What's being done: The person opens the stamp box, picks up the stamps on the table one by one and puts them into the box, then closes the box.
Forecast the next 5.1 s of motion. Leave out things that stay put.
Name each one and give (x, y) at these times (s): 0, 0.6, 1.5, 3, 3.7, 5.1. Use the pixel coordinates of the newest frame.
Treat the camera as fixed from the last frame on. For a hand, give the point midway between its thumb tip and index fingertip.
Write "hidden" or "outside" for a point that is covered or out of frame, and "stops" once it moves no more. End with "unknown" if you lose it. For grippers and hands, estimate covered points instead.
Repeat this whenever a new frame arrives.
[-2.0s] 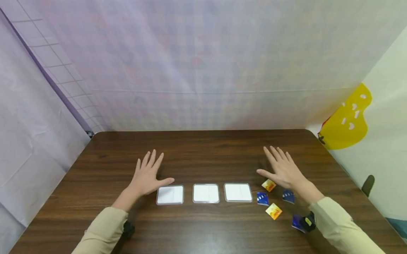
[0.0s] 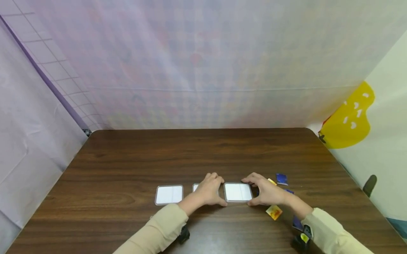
clear plastic box lid: (238, 192) (238, 193) (240, 182) (234, 171) stops
clear plastic box lid: (196, 188) (196, 188) (196, 188) (196, 188) (196, 188) (206, 195)
left hand: (231, 192) (231, 193) (232, 193) (232, 194) (214, 192) (202, 194)
right hand: (248, 191) (249, 193) (251, 181) (246, 169) (237, 177) (219, 194)

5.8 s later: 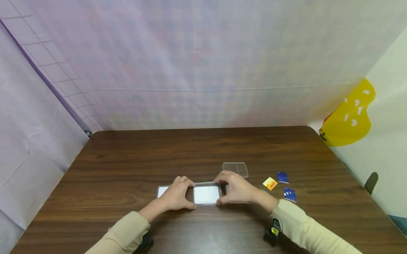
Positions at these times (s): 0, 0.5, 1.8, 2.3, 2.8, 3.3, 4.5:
clear plastic box lid: (207, 193) (208, 174) (204, 170) stops
clear plastic box lid: (162, 191) (162, 191) (162, 191) (162, 191) (162, 191) (162, 191) (170, 195)
left hand: (202, 194) (202, 194) (203, 194) (203, 194) (198, 189) (178, 191) (168, 195)
right hand: (221, 190) (221, 173) (216, 168) (217, 167) (212, 171) (200, 185) (186, 194)

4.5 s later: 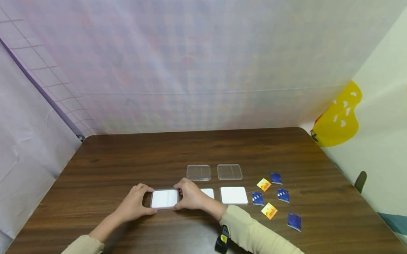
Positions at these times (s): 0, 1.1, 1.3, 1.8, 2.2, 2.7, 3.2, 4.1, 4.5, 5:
clear plastic box lid: (165, 198) (166, 192) (168, 183) (167, 174) stops
left hand: (163, 198) (163, 200) (163, 200) (163, 199) (163, 199) (163, 200) (163, 200) (182, 189) (211, 189) (228, 192)
right hand: (181, 196) (182, 189) (183, 181) (182, 172) (181, 171) (182, 172) (181, 171) (216, 170) (240, 179) (267, 179)

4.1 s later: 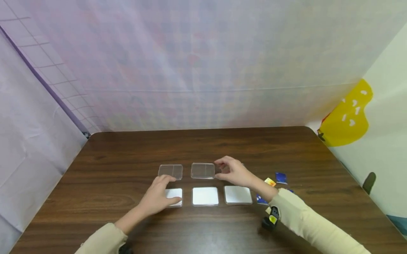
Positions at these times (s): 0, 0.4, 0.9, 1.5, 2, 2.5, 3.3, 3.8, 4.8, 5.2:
yellow and orange stamp: (270, 182) (270, 182) (270, 182) (268, 184) (268, 186) (258, 184) (234, 192) stops
left hand: (186, 187) (215, 188) (232, 191) stops
right hand: (221, 169) (244, 178) (272, 179) (274, 183) (274, 180) (264, 176) (239, 185) (238, 186) (239, 183) (260, 182)

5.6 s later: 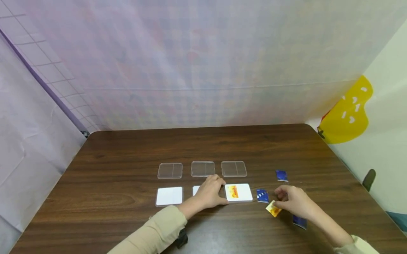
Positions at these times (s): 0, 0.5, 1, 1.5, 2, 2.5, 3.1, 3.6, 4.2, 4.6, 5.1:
yellow and orange stamp: (273, 208) (275, 208) (275, 208) (274, 208) (275, 207) (274, 208) (268, 202) (256, 192) (246, 191) stops
right hand: (276, 197) (278, 205) (278, 205) (281, 206) (281, 206) (280, 201) (273, 194) (261, 185) (250, 183) stops

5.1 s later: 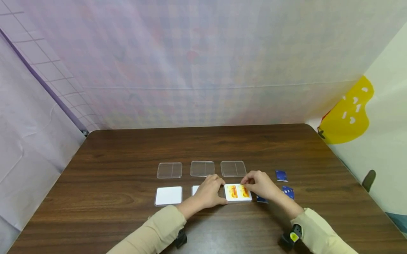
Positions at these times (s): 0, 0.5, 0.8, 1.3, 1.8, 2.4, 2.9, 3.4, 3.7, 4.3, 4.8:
blue stamp with white marks: (261, 199) (261, 199) (261, 199) (261, 199) (262, 194) (262, 194) (262, 195) (255, 189) (241, 186) (206, 191) (198, 193)
left hand: (231, 191) (227, 188) (213, 185) (200, 193) stops
right hand: (248, 183) (253, 180) (264, 180) (266, 192) (266, 192) (266, 193) (268, 187) (261, 181) (248, 179) (215, 183) (207, 186)

